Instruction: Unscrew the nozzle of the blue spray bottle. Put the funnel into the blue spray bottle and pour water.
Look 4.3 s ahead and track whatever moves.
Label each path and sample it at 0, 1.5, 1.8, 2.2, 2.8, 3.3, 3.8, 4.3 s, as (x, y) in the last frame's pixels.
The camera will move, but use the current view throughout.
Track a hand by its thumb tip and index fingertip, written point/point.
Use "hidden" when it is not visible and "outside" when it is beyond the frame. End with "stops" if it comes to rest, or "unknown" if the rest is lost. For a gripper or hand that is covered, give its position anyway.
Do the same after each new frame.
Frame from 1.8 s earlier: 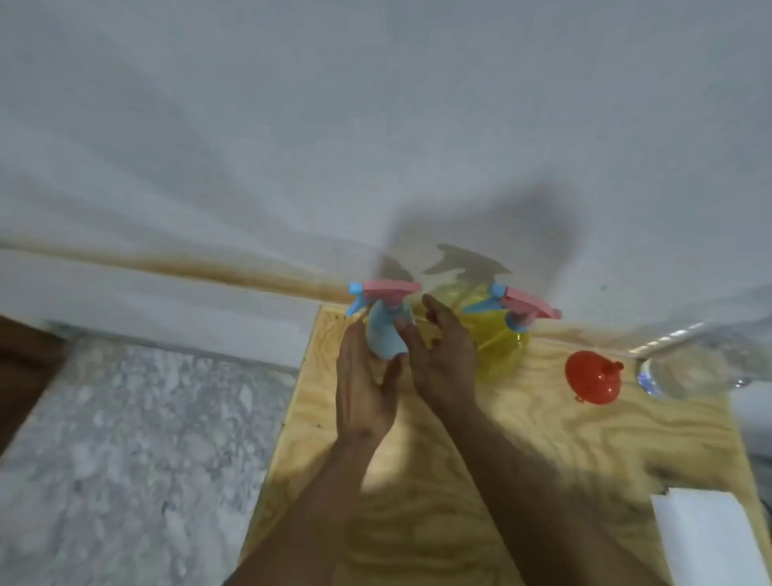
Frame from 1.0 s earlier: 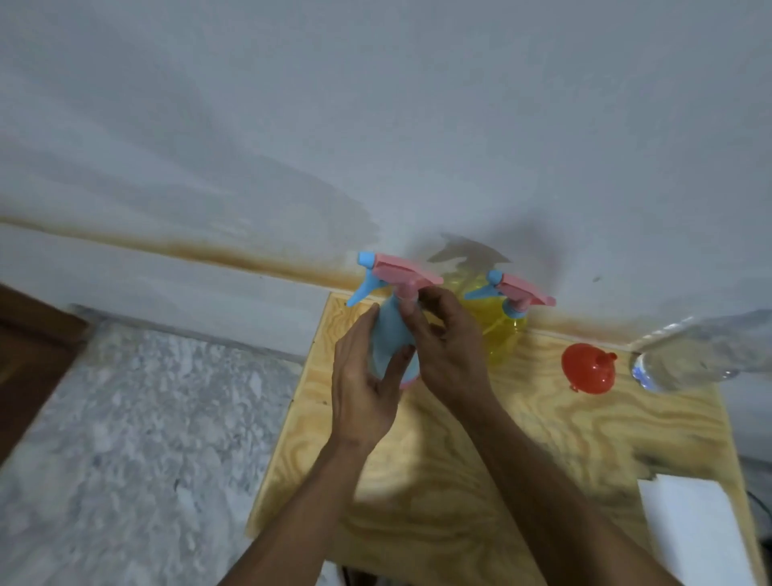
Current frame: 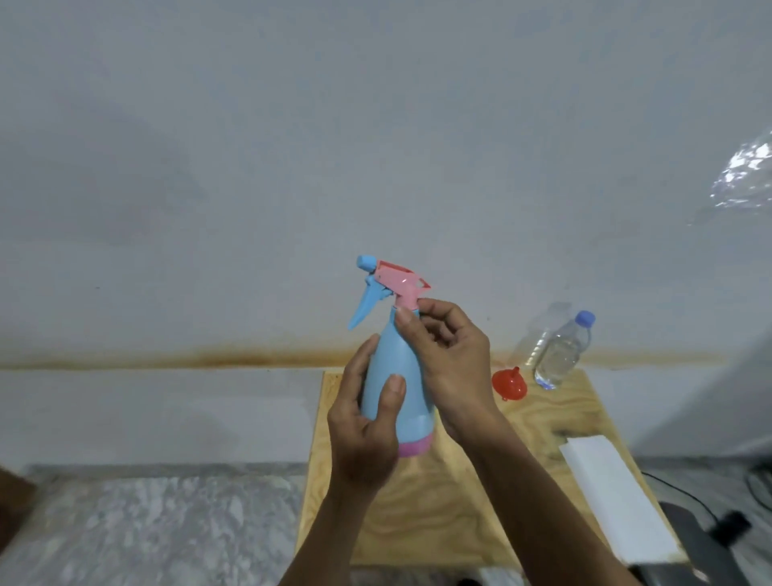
blue spray bottle body: (398, 382) (390, 371) (387, 382) (388, 409) (399, 438) (424, 451) (416, 460) (412, 462)
pink and blue spray nozzle: (396, 282) (403, 260) (391, 267) (422, 256) (543, 288) (468, 422) (441, 439) (441, 441)
left hand: (393, 379)/(375, 339) (392, 360)/(368, 320) (391, 372)/(367, 330) (402, 412)/(370, 360) (410, 440)/(369, 393) (439, 457)/(404, 426) (429, 469)/(404, 442) (422, 474)/(397, 448)
right hand: (399, 309)/(408, 304) (402, 287)/(412, 285) (386, 295)/(403, 290) (423, 280)/(419, 291) (540, 312)/(536, 318) (479, 430)/(481, 442) (449, 441)/(454, 446) (448, 443)/(455, 449)

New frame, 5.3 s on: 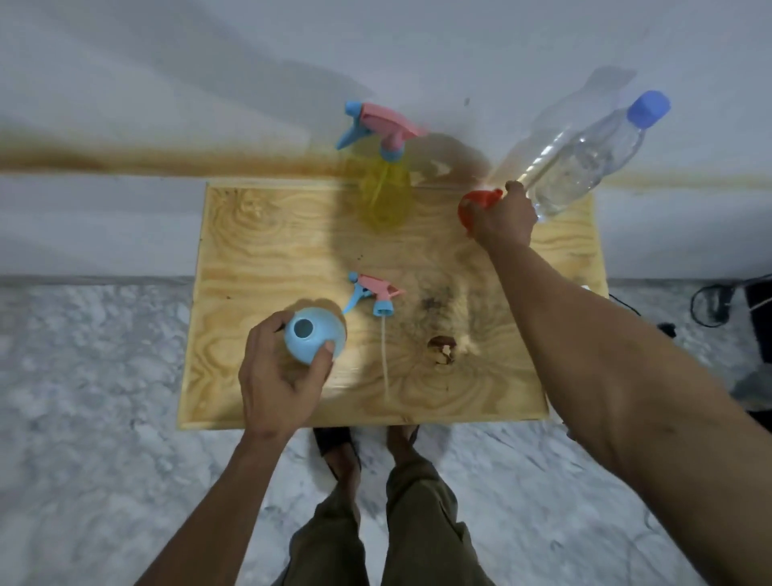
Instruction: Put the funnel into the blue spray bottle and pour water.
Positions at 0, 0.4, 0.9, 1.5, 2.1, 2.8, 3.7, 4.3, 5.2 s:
red funnel: (479, 208) (475, 213) (420, 232) (343, 274) (307, 311) (294, 326) stops
clear plastic water bottle: (585, 162) (585, 162) (585, 162) (585, 162) (585, 162) (585, 162) (585, 162) (568, 179) (466, 331)
blue bottle cap: (648, 109) (648, 109) (648, 109) (648, 109) (648, 109) (648, 109) (648, 109) (625, 126) (561, 281)
left hand: (326, 344)/(292, 316) (324, 346)/(289, 318) (326, 348)/(294, 317) (326, 352)/(295, 320) (323, 353)/(288, 317) (320, 374)/(280, 351) (595, 198)/(554, 150) (602, 187)/(580, 140) (517, 394)/(467, 327)
right hand: (470, 200)/(504, 188) (463, 209)/(492, 200) (419, 229)/(436, 208) (335, 288)/(375, 249) (295, 360)/(345, 308) (366, 354)/(388, 322) (646, 110)/(679, 83) (631, 123)/(643, 102) (542, 294)/(568, 260)

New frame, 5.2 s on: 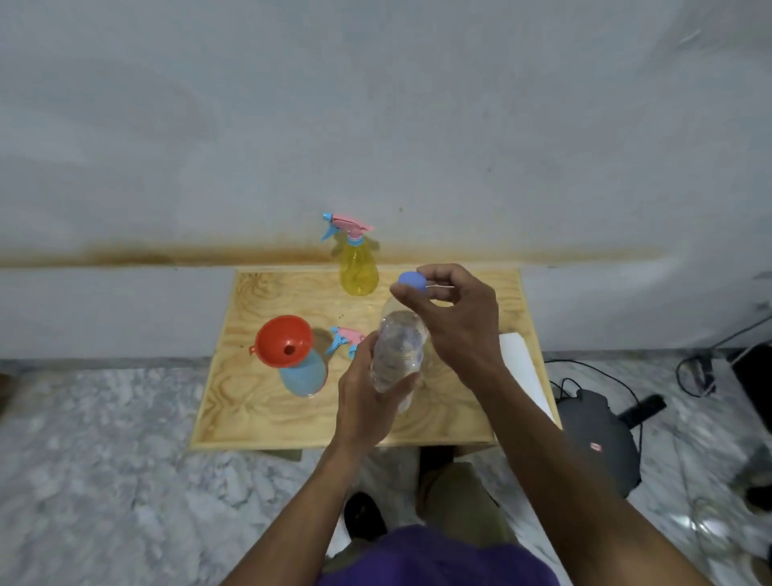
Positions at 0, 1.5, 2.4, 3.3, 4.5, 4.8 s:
clear plastic water bottle: (399, 344) (391, 358) (403, 347) (412, 363) (421, 362) (422, 359)
blue bottle cap: (411, 282) (402, 293) (439, 266) (460, 379) hidden hidden
left hand: (420, 371)/(387, 329) (404, 386)/(378, 348) (423, 372)/(400, 335) (435, 376)/(414, 343) (309, 355)/(252, 325) (310, 357)/(260, 328)
right hand: (396, 284)/(418, 273) (391, 300)/(400, 280) (432, 269)/(430, 252) (456, 388)/(458, 378) (395, 373)/(429, 334) (391, 374)/(430, 333)

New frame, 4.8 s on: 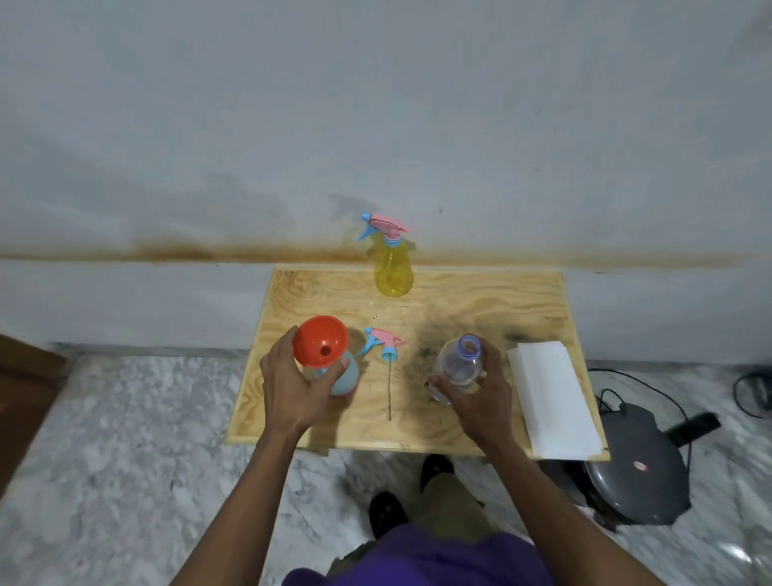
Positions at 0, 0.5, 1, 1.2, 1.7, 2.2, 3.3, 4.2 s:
clear plastic water bottle: (458, 366) (453, 358) (396, 332) (387, 348) (392, 353) (388, 346) (387, 347) (383, 364)
right hand: (428, 381)/(469, 341) (426, 372)/(460, 335) (367, 346)/(404, 277) (354, 351)/(370, 290) (358, 369)/(359, 306) (353, 359)/(357, 304) (355, 360)/(354, 307) (345, 356)/(360, 299)

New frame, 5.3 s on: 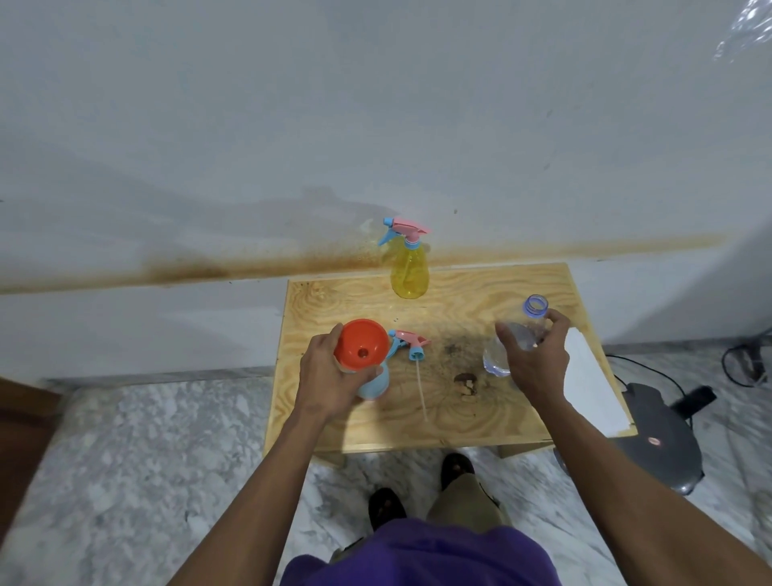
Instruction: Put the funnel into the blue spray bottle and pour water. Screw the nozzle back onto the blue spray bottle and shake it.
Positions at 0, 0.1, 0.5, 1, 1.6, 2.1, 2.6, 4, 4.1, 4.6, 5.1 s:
blue spray bottle body: (373, 379) (373, 379) (373, 379) (373, 379) (373, 379) (373, 379) (373, 379) (351, 367) (344, 358) (342, 286) (342, 274)
pink and blue spray nozzle: (410, 341) (410, 341) (410, 341) (410, 341) (410, 341) (410, 341) (410, 341) (415, 298) (422, 267) (420, 17) (343, 177)
red funnel: (362, 344) (362, 345) (361, 344) (363, 307) (468, 340) (472, 344) (463, 350) stops
clear plastic water bottle: (514, 340) (515, 340) (516, 342) (517, 341) (529, 332) (531, 327) (520, 334) stops
left hand: (381, 371)/(342, 323) (382, 371)/(343, 323) (381, 372)/(340, 325) (387, 328)/(341, 294) (491, 341)/(468, 349) (490, 346)/(472, 348) (475, 337)/(454, 327) (366, 365)/(332, 345) (358, 353)/(323, 334) (347, 274)/(312, 244) (357, 262)/(319, 226)
right hand: (499, 325)/(540, 313) (499, 326)/(542, 315) (501, 330)/(545, 318) (502, 332)/(542, 319) (516, 342)/(544, 317) (517, 347)/(541, 319) (523, 357)/(560, 340) (418, 309)/(414, 320) (421, 280)/(415, 289) (396, 78)/(407, 69) (338, 205)/(333, 193)

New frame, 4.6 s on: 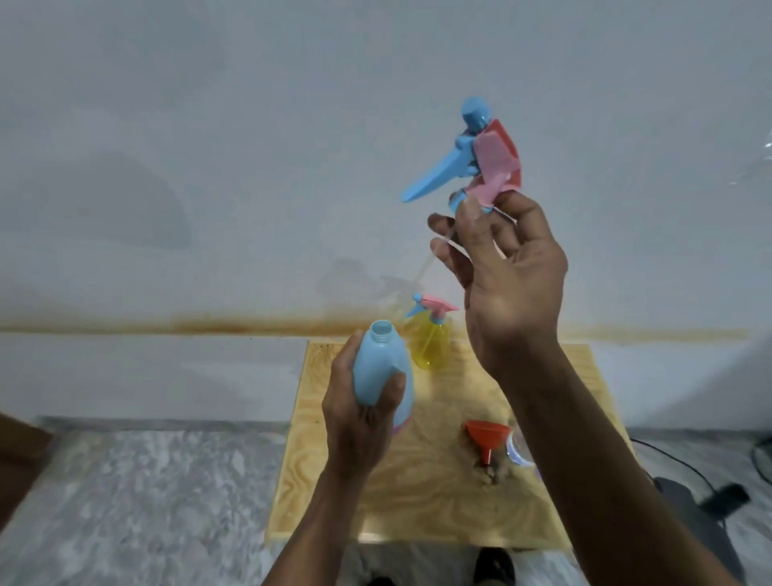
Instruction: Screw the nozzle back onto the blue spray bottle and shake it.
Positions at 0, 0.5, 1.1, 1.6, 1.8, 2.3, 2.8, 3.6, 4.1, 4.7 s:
blue spray bottle body: (382, 375) (386, 365) (392, 356) (392, 356) (391, 357) (391, 359) (393, 359) (392, 365) (412, 437) outside
pink and blue spray nozzle: (489, 157) (395, 273) (391, 258) (417, 256) (409, 255) (402, 265) (386, 257) (405, 265) (437, 338) (451, 499)
left hand: (393, 369)/(356, 330) (404, 358)/(369, 319) (408, 342)/(376, 306) (406, 337)/(374, 303) (402, 336)/(373, 303) (400, 335)/(373, 303) (403, 336)/(377, 304) (409, 353)/(377, 317) (430, 421)/(401, 380) outside/(432, 563)
right hand: (465, 205)/(473, 197) (391, 301)/(386, 289) (404, 289)/(395, 283) (400, 292)/(398, 284) (407, 297)/(397, 284) (402, 310)/(397, 289) (404, 293)/(391, 289) (394, 294)/(393, 288) (410, 333)/(402, 348) (432, 487)/(436, 529)

